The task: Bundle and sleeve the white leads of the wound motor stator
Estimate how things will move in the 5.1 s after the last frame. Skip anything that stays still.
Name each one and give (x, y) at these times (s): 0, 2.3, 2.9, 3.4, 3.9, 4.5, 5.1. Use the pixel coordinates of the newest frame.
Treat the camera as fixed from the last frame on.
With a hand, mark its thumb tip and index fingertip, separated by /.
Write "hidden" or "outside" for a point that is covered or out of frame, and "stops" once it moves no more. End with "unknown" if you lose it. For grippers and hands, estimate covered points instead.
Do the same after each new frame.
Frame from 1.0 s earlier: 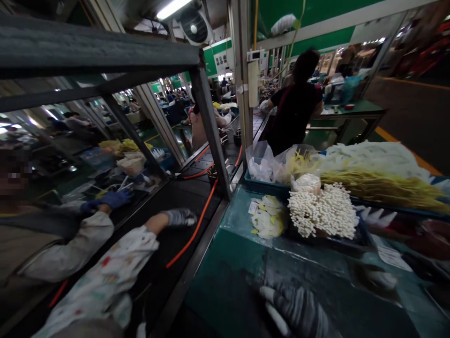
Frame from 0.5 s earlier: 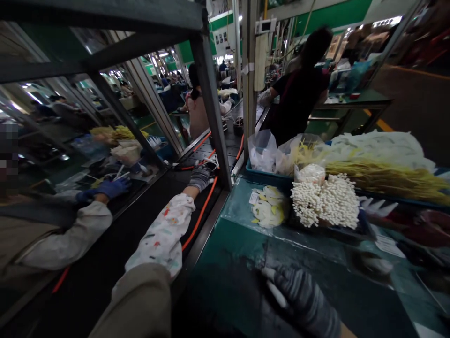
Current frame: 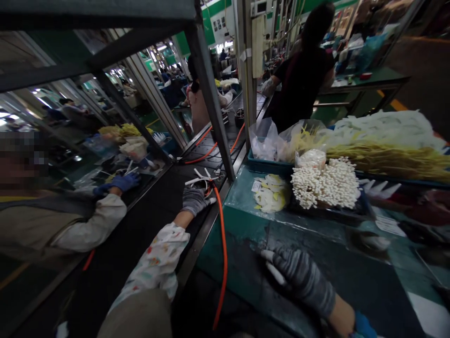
wound motor stator with white leads and orange cable: (202, 189) (261, 266) (268, 263) (267, 259) (262, 256) stops
curved green circuit board: hidden hidden hidden hidden (328, 306) (314, 261) (292, 258)
left hand: (215, 198)/(207, 192) (246, 266)/(246, 262) (291, 269)/(296, 246) (293, 251)/(299, 242) (320, 325)/(308, 283) (274, 312)/(284, 286) (266, 225)/(264, 218)
right hand: (273, 260)/(261, 255) (266, 276)/(268, 277) (323, 290)/(315, 271) (310, 308)/(295, 303) (327, 316)/(330, 309) (325, 264)/(313, 261) (289, 270)/(284, 256)

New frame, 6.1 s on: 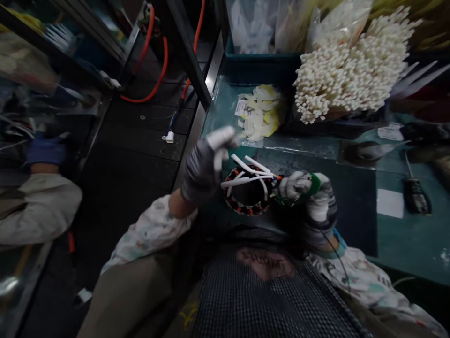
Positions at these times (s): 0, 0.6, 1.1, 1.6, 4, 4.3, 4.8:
wound motor stator with white leads and orange cable: (248, 189) (247, 189) (248, 188) (248, 190) (251, 214) (251, 214) (255, 214)
curved green circuit board: (304, 192) (302, 193) (303, 193) (295, 200) hidden hidden hidden
left hand: (222, 147)/(230, 134) (246, 216)/(253, 203) (251, 222)/(255, 202) (245, 207)/(255, 205) (247, 234)/(244, 195) (247, 249)/(248, 209) (254, 250)/(249, 197)
right hand: (306, 191)/(296, 194) (309, 181)/(298, 194) (307, 186)/(297, 196) (295, 208)/(284, 203) (251, 239)/(240, 232) (248, 238)/(237, 233) (272, 230)/(277, 212)

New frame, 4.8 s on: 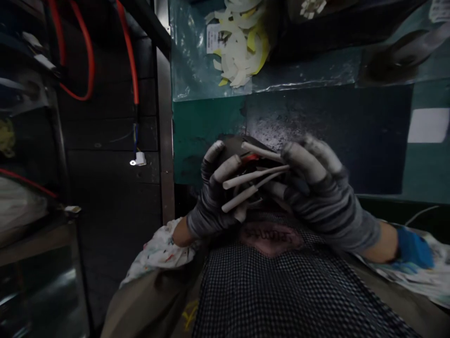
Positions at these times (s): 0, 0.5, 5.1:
wound motor stator with white leads and orange cable: (247, 176) (247, 176) (245, 136)
left hand: (253, 216)/(236, 157) (257, 207)/(256, 162) (265, 169)/(256, 167)
right hand: (273, 190)/(273, 166) (264, 197)/(267, 142) (254, 152)/(253, 148)

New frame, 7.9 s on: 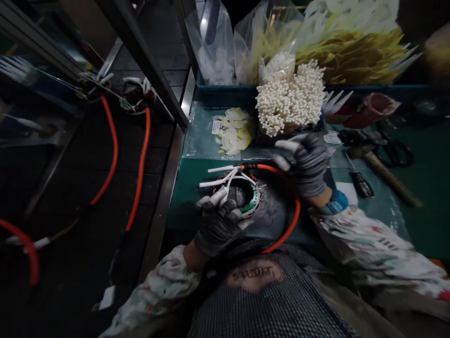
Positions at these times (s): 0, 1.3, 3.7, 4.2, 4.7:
wound motor stator with white leads and orange cable: (238, 193) (242, 192) (243, 193) (246, 203) (247, 217)
curved green circuit board: (252, 200) (254, 203) (253, 202) (258, 215) hidden
small glue bottle with thin nozzle: hidden hidden hidden (270, 233) (271, 245)
left hand: (253, 214)/(240, 212) (246, 220)/(239, 213) (241, 180)/(238, 167) (239, 198)/(243, 180) (238, 224)/(250, 208)
right hand: (269, 153)/(271, 144) (281, 266)/(253, 243) unknown

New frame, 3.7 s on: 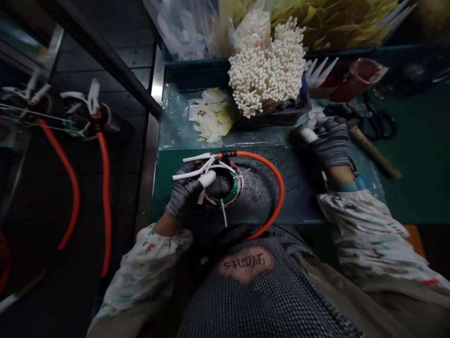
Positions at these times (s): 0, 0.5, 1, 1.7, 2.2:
wound motor stator with white leads and orange cable: (222, 184) (225, 194) (226, 209) (248, 193) (261, 179)
curved green circuit board: (233, 192) (238, 205) hidden hidden hidden
small glue bottle with thin nozzle: hidden (253, 221) (252, 233) (279, 215) (286, 192)
left hand: (218, 171)/(216, 156) (218, 189)/(221, 171) (218, 216)/(227, 200) (269, 194)/(269, 175) (280, 168)/(268, 162)

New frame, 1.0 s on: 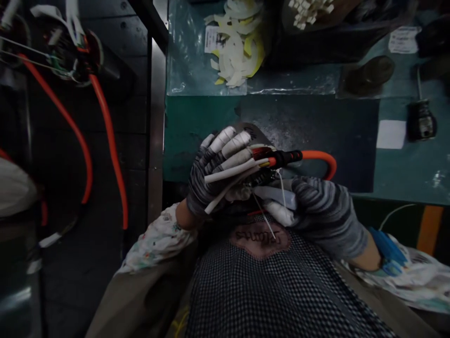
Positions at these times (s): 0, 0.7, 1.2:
wound motor stator with white leads and orange cable: (250, 164) (280, 148) (295, 136)
small glue bottle with thin nozzle: (276, 195) (316, 179) (328, 154)
left hand: (237, 173)/(254, 152) (313, 149)/(315, 125) (329, 119)/(310, 112)
right hand: (271, 194)/(273, 187) (307, 179)/(303, 170) (318, 154)/(312, 149)

